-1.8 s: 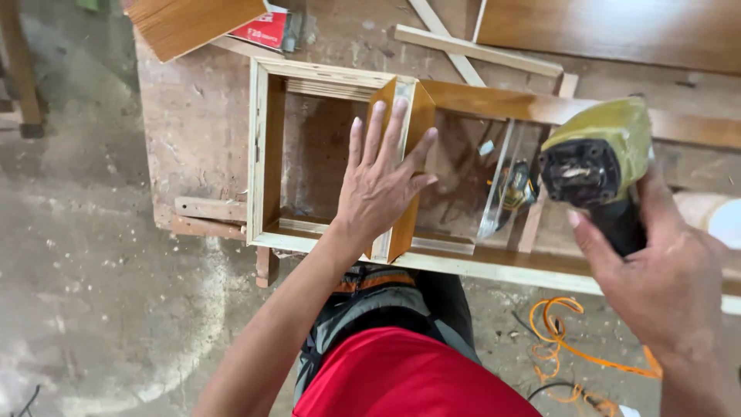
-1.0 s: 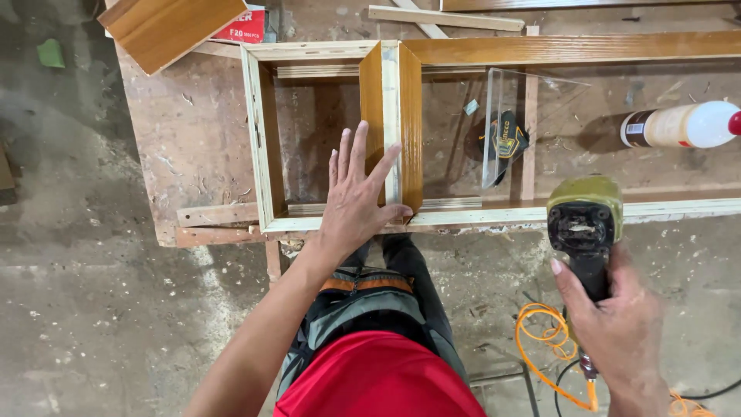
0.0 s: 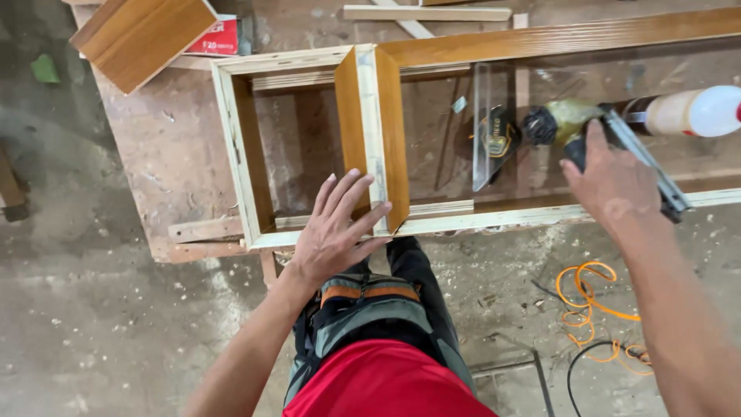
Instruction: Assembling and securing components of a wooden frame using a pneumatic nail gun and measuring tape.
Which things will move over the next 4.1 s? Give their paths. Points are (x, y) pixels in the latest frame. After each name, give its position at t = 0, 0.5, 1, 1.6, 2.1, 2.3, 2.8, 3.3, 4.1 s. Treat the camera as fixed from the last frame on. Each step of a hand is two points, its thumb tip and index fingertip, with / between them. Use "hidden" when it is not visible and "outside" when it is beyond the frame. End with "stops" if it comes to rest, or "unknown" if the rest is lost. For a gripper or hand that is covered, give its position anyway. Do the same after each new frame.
olive-green pneumatic nail gun: (585, 139) (592, 124) (590, 117) (604, 145) stops
clear plastic triangle square: (504, 110) (504, 110) (504, 110) (504, 115) (500, 133) (482, 139) (477, 124) (461, 117) (459, 118)
left hand: (386, 241)/(387, 204) (363, 239)/(383, 228) (366, 240)/(384, 226) (390, 236)/(393, 208) (390, 241)/(389, 205) (390, 243)/(388, 206) (391, 242)/(388, 201) stops
right hand: (564, 166)/(597, 123) (569, 151)/(603, 108) (560, 148)/(601, 106) (497, 146)/(502, 145) (504, 171)/(497, 164) (482, 184)/(473, 177) (455, 187)/(460, 175) (445, 172)/(448, 162) (446, 168)/(449, 153)

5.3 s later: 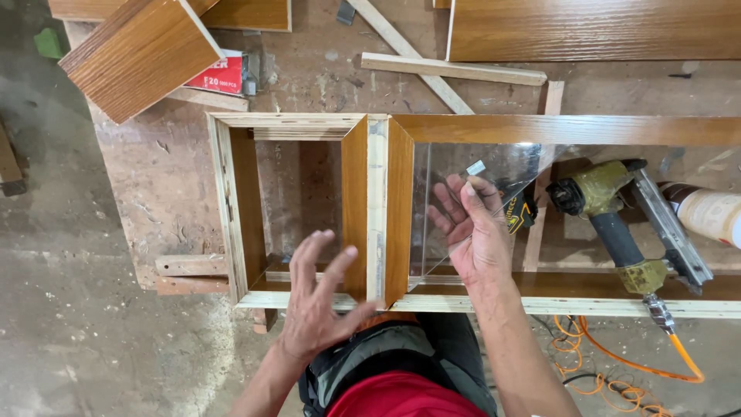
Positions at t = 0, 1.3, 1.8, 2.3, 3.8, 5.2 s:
olive-green pneumatic nail gun: (621, 225) (621, 225) (621, 225) (621, 225) (621, 225) outside
clear plastic triangle square: (461, 195) (456, 189) (457, 188) (456, 187) outside hidden
left hand: (384, 308)/(361, 253) (388, 237)/(372, 209) (386, 236)/(372, 209) (384, 235)/(369, 207) (322, 284)/(282, 257) (352, 316)/(392, 317)
right hand: (467, 192)/(472, 184) (463, 187)/(467, 182) (461, 187)/(466, 182) (460, 184)/(463, 180) outside (577, 395)/(614, 394)

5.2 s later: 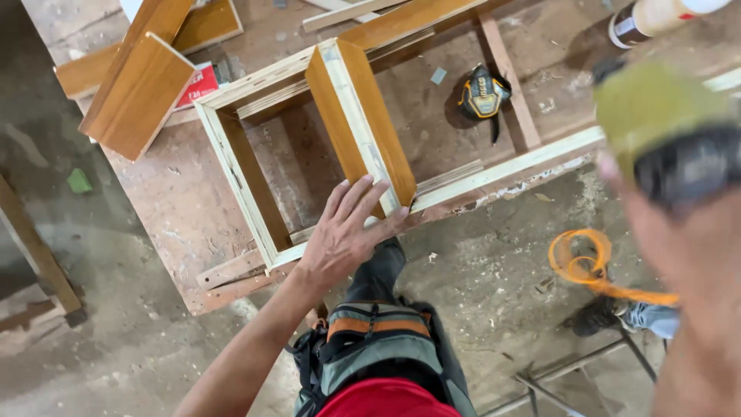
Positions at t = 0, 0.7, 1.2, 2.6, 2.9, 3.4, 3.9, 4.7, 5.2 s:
olive-green pneumatic nail gun: (671, 139) (472, 354) (459, 324) (452, 310) stops
wooden divider with mitered brown panels: (360, 130) (367, 119) (380, 123) stops
left hand: (371, 229)/(403, 208) (431, 175)/(447, 147) (495, 172)/(482, 161) (508, 173)/(482, 167) (506, 173)/(479, 168) stops
right hand: (590, 169)/(619, 141) (476, 352)/(459, 327) (485, 328)/(462, 306) (487, 317)/(462, 296) stops

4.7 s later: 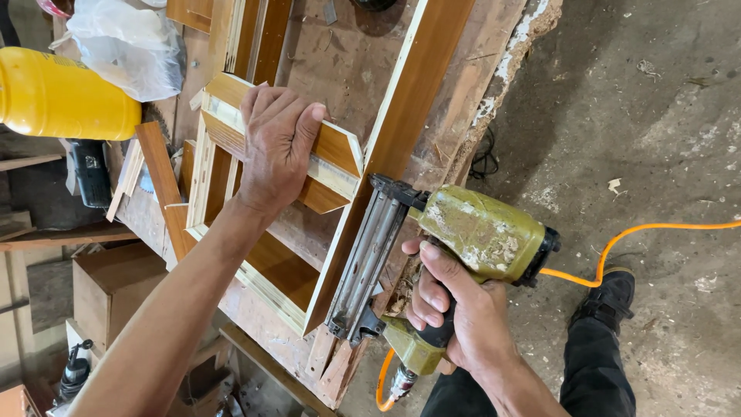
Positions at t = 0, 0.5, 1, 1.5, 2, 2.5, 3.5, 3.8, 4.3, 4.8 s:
olive-green pneumatic nail gun: (440, 262) (439, 261) (435, 260) (449, 295) (411, 281) stops
left hand: (318, 105)/(321, 118) (321, 104)/(320, 120) (319, 105)/(317, 118) (308, 103)/(306, 118) (304, 101)/(304, 116) (305, 102)/(306, 117) (308, 104)/(307, 123) (307, 105)/(309, 122) stops
right hand: (431, 250)/(408, 252) (432, 249)/(407, 249) (435, 245)/(411, 250) (455, 277)/(425, 271) (409, 265)/(384, 261) (412, 264)/(387, 261) (410, 266)/(387, 265) (407, 266)/(384, 267) stops

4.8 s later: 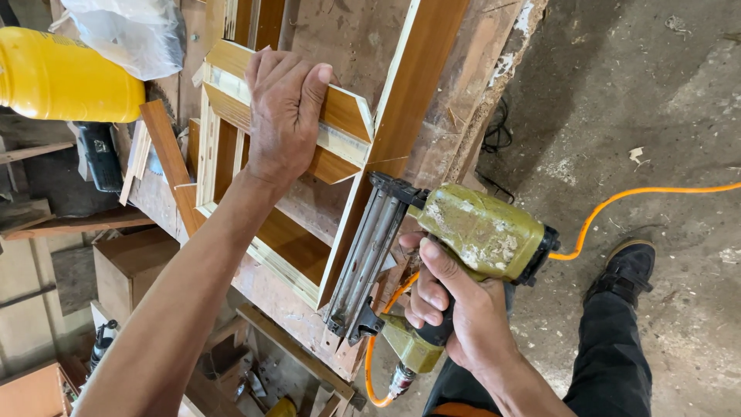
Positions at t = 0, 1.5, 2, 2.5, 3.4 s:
olive-green pneumatic nail gun: (438, 263) hidden outside outside outside
wooden divider with mitered brown panels: (288, 111) (269, 115) stops
left hand: (327, 67)/(326, 85) (299, 226)/(292, 197) (292, 236)/(283, 204) (298, 221)/(273, 189) (318, 202)/(300, 187)

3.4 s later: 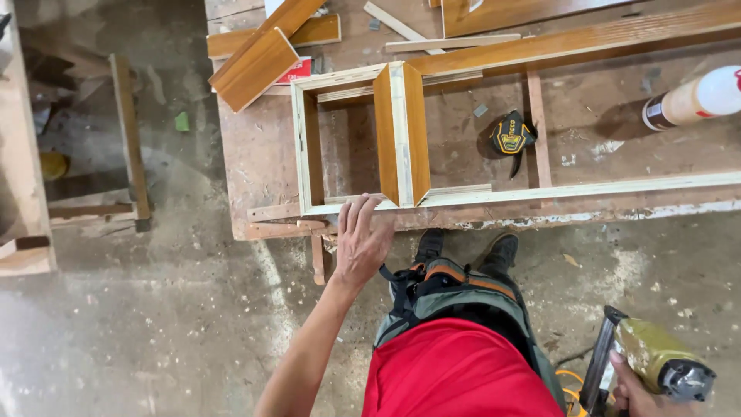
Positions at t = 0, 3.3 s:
olive-green pneumatic nail gun: (643, 361) outside
left hand: (388, 227)/(392, 213) (417, 148)/(360, 131)
right hand: (612, 358)/(628, 351) outside

